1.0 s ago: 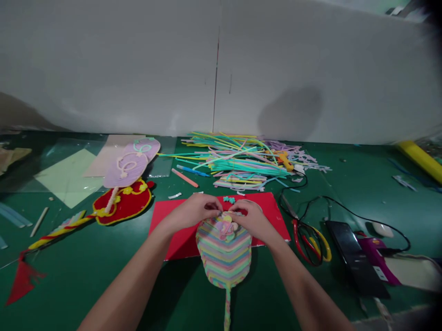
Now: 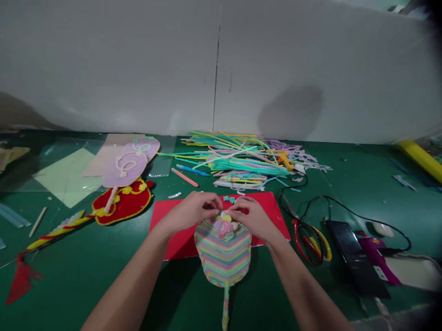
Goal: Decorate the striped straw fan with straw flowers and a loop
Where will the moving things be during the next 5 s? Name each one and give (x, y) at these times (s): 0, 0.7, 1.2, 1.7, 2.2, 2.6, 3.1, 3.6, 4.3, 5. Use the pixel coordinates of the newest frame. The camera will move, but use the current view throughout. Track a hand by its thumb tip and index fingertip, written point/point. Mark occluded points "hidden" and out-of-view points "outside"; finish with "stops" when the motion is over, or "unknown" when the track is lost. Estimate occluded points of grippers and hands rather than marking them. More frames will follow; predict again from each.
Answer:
short white straw strip: hidden hidden hidden (232, 215) (233, 215) hidden hidden hidden (225, 222) (231, 220)
left hand: (219, 211)/(222, 212) (215, 211)/(217, 214) (215, 213)/(216, 213) (210, 214)/(210, 213) (214, 215)/(215, 215) (215, 214)/(216, 215) (226, 212)/(232, 210) (229, 209)/(233, 209) (226, 212)/(227, 212) (226, 214)/(227, 219)
right hand: (228, 212)/(227, 214) (227, 208)/(229, 208) (227, 211)/(229, 215) (242, 213)/(241, 215) (238, 215)/(232, 211) (236, 215)/(234, 217) (236, 213)/(234, 214) (235, 211)/(233, 212) (226, 222)/(232, 223) (235, 217)/(236, 222)

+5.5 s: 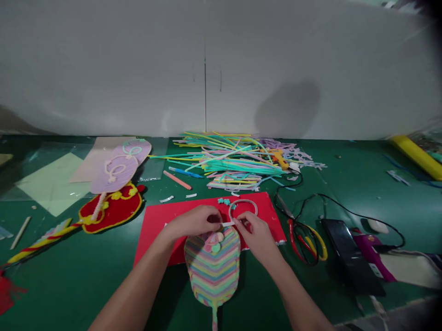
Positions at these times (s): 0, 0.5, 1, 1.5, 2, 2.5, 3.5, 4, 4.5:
short white straw strip: (228, 223) (228, 227) (226, 226) (224, 226) (223, 228) (224, 229) (222, 230) (229, 218) (247, 213)
left hand: (223, 226)/(222, 227) (223, 225)/(222, 228) (219, 225)/(220, 226) (218, 226)/(221, 227) (219, 228)/(222, 229) (217, 227)/(218, 228) (219, 227)/(218, 230) (218, 228)/(222, 224) (221, 230)/(230, 222)
right hand: (237, 221)/(236, 225) (242, 216)/(238, 221) (237, 223)/(233, 222) (233, 224)/(224, 217) (224, 228)/(225, 230) (228, 227)/(224, 228) (227, 229)/(223, 230) (238, 222)/(235, 220) (256, 220)/(249, 217)

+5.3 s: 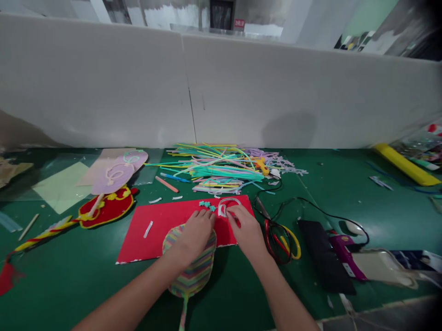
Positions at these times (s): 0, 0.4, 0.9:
striped pastel straw fan: (190, 260) (184, 260) (179, 261)
short white straw strip: (222, 211) (223, 209) (230, 201)
left hand: (208, 223)/(215, 219) (215, 223)/(218, 219) (235, 208)/(235, 210)
right hand: (230, 214)/(225, 212) (231, 213)/(225, 212) (237, 204)/(231, 202)

